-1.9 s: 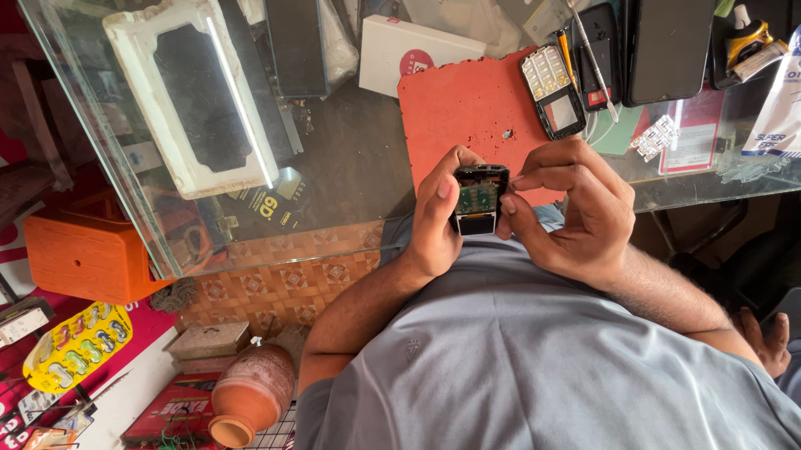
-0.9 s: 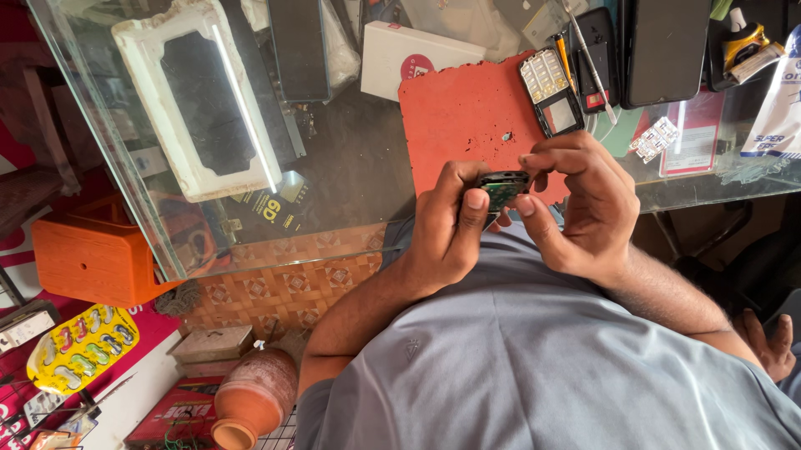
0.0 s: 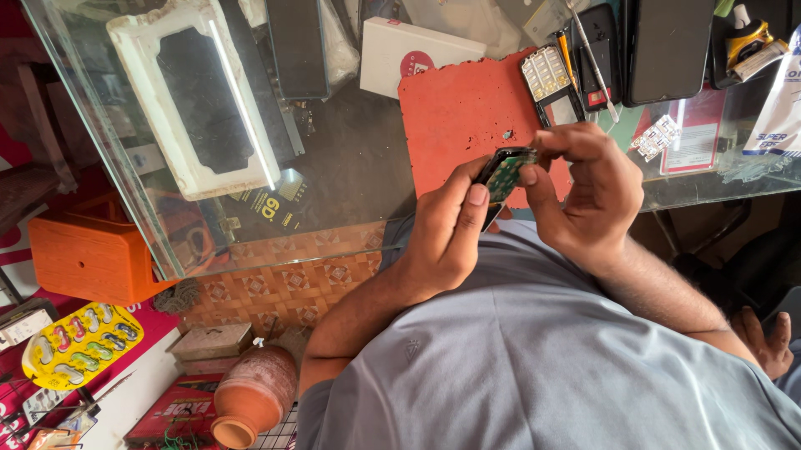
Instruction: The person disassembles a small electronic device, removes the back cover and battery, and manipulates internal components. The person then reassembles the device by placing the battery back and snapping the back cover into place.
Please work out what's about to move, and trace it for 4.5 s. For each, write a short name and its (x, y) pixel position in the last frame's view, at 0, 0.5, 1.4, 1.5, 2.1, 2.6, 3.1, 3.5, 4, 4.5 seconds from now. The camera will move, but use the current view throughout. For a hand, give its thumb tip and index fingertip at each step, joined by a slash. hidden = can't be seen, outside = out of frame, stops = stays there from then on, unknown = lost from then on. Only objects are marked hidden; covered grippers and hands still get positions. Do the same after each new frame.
opened black phone with green circuit board: (502, 181) (501, 180) (522, 193) (522, 197) (481, 165) (484, 167) (499, 175) (498, 170) (509, 176) (501, 175)
left hand: (479, 190)/(501, 160) (489, 188)/(505, 157) (515, 206)/(514, 184) (512, 210)/(510, 189) (443, 156)/(494, 134) (458, 154)/(499, 161) (467, 169)/(511, 149) (463, 162)/(511, 149) (477, 171)/(519, 181) (471, 182)/(513, 153)
right hand: (527, 164)/(544, 146) (509, 175)/(535, 162) (533, 196)/(555, 169) (533, 201)/(546, 169) (511, 185)/(535, 133) (503, 218)/(502, 183) (505, 173)/(527, 129) (495, 181)/(532, 132) (516, 186)/(535, 150) (493, 193)/(529, 144)

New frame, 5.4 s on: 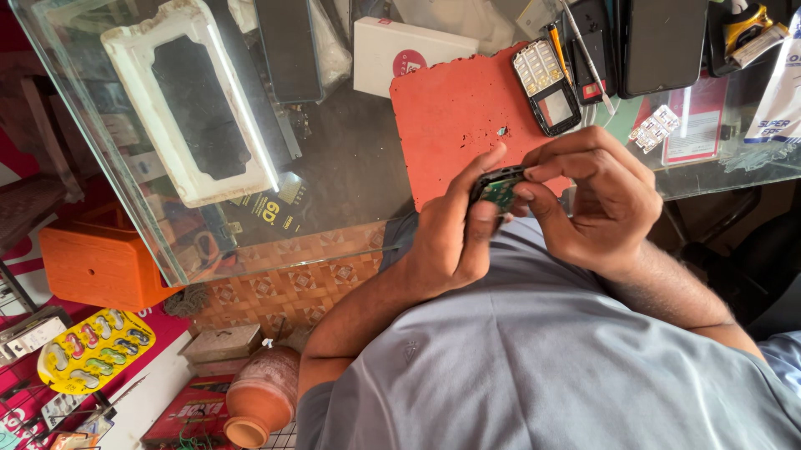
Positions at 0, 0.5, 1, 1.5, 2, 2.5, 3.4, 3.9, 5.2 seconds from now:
opened black phone with green circuit board: (498, 191) (506, 204) (510, 218) (518, 230) (513, 229) (507, 222) (508, 239) (507, 250) (517, 237)
left hand: (490, 204)/(494, 154) (514, 219)/(508, 176) (518, 229)/(510, 197) (516, 235)/(515, 208) (512, 232)/(512, 212) (513, 231)/(509, 207) (509, 245)/(503, 221) (506, 257)/(510, 232) (512, 246)/(518, 224)
right hand: (517, 179)/(539, 171) (514, 208)/(540, 191) (520, 217)/(543, 207) (528, 234)/(536, 213) (526, 234)/(532, 211) (522, 227)/(530, 204) (521, 241)/(544, 233) (522, 249)/(539, 231) (521, 236)/(544, 219)

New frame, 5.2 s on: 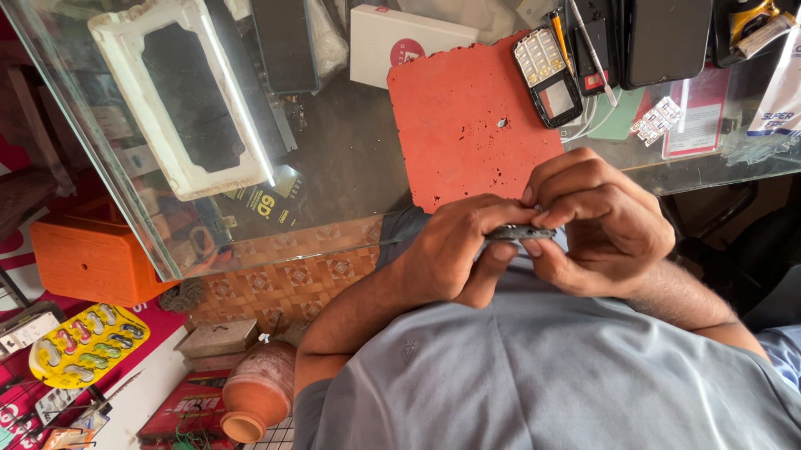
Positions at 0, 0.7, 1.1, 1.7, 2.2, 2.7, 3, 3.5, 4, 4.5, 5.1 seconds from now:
opened black phone with green circuit board: (518, 234) (509, 213) (496, 219) (514, 211) (500, 214) (522, 223) (510, 217) (504, 221) (500, 234) (505, 234) (506, 225)
left hand: (513, 242)/(519, 220) (504, 217)/(506, 194) (494, 206)/(507, 176) (506, 215)/(508, 182) (502, 217)/(505, 178) (508, 232)/(514, 192) (511, 220)/(518, 186) (507, 214)/(514, 179) (498, 222)/(515, 189) (502, 225)/(521, 195) (508, 222)/(522, 185)
right hand: (522, 232)/(546, 215) (530, 210)/(537, 197) (557, 203)/(539, 181) (537, 181)/(550, 182) (547, 184)/(557, 188) (542, 185)/(554, 190) (548, 187)/(552, 189) (546, 188)/(541, 187) (598, 170)/(580, 193) (549, 214)/(552, 194) (542, 203)/(555, 192)

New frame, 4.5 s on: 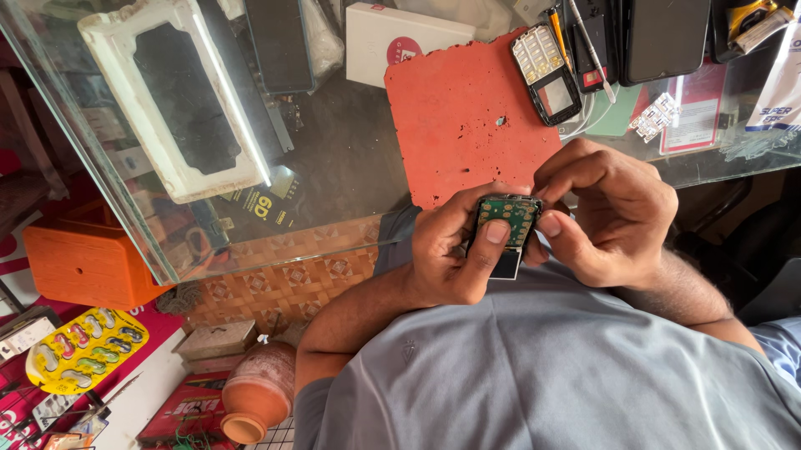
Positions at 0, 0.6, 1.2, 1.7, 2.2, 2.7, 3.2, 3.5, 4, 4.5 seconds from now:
opened black phone with green circuit board: (503, 233) (504, 223) (504, 226) (504, 226) (516, 220) (501, 227) (502, 218) (505, 217) (508, 216) (507, 231)
left hand: (500, 223)/(519, 193) (506, 220)/(520, 182) (504, 222)/(518, 185) (504, 220)/(520, 185) (517, 223)/(525, 188) (501, 217)/(520, 184) (506, 218)/(513, 181) (508, 217)/(513, 183) (514, 220)/(520, 183) (502, 214)/(527, 194)
right hand: (547, 211)/(550, 191) (540, 201)/(553, 189) (571, 191)/(556, 202) (542, 207)/(548, 202) (556, 195)/(555, 193) (545, 204)/(545, 195) (543, 200)/(550, 190) (542, 195)/(549, 195) (545, 186)/(550, 189) (571, 202)/(581, 191)

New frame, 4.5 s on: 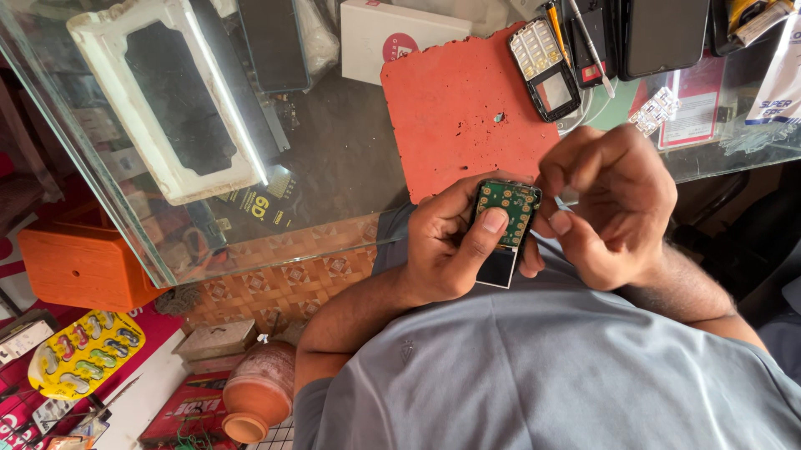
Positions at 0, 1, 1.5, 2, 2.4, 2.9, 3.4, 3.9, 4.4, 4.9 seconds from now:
opened black phone with green circuit board: (503, 229) (506, 220) (510, 216) (501, 219) (505, 198) (493, 190) (465, 163) (477, 156) (473, 157) (469, 154)
left hand: (498, 212)/(523, 191) (507, 217)/(519, 186) (514, 223)/(519, 186) (499, 208)/(519, 179) (506, 207)/(517, 153) (482, 196)/(493, 175) (462, 161)/(474, 137) (473, 153)/(483, 134) (471, 154)/(479, 133) (469, 153)/(477, 128)
right hand: (568, 199)/(577, 187) (544, 201)/(553, 199) (540, 201)/(552, 201) (595, 152)/(602, 152) (529, 195)/(534, 170) (536, 181)/(534, 153) (652, 114)/(670, 95) (650, 126)/(674, 116) (667, 116)/(677, 113) (670, 111)/(668, 110)

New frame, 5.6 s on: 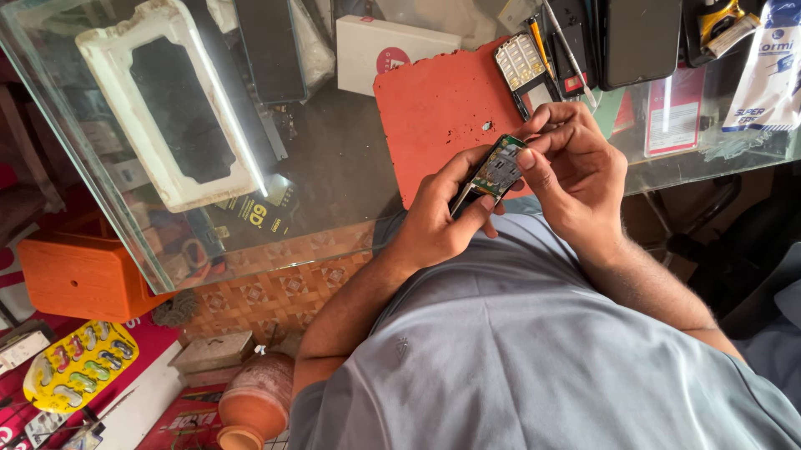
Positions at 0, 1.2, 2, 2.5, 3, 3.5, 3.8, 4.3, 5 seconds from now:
opened black phone with green circuit board: (491, 175) (492, 181) (497, 182) (500, 184) stops
white and silver keypad contact sheet: (499, 169) (485, 179) (494, 179) (501, 181) (507, 183) stops
right hand: (523, 155)/(524, 158) (522, 161)/(527, 162) (526, 163)/(534, 166) (527, 165)/(539, 168) (529, 170)/(544, 173) (531, 168)/(545, 174) (530, 169)/(545, 172) (530, 169)/(546, 173) (565, 186)/(552, 150)

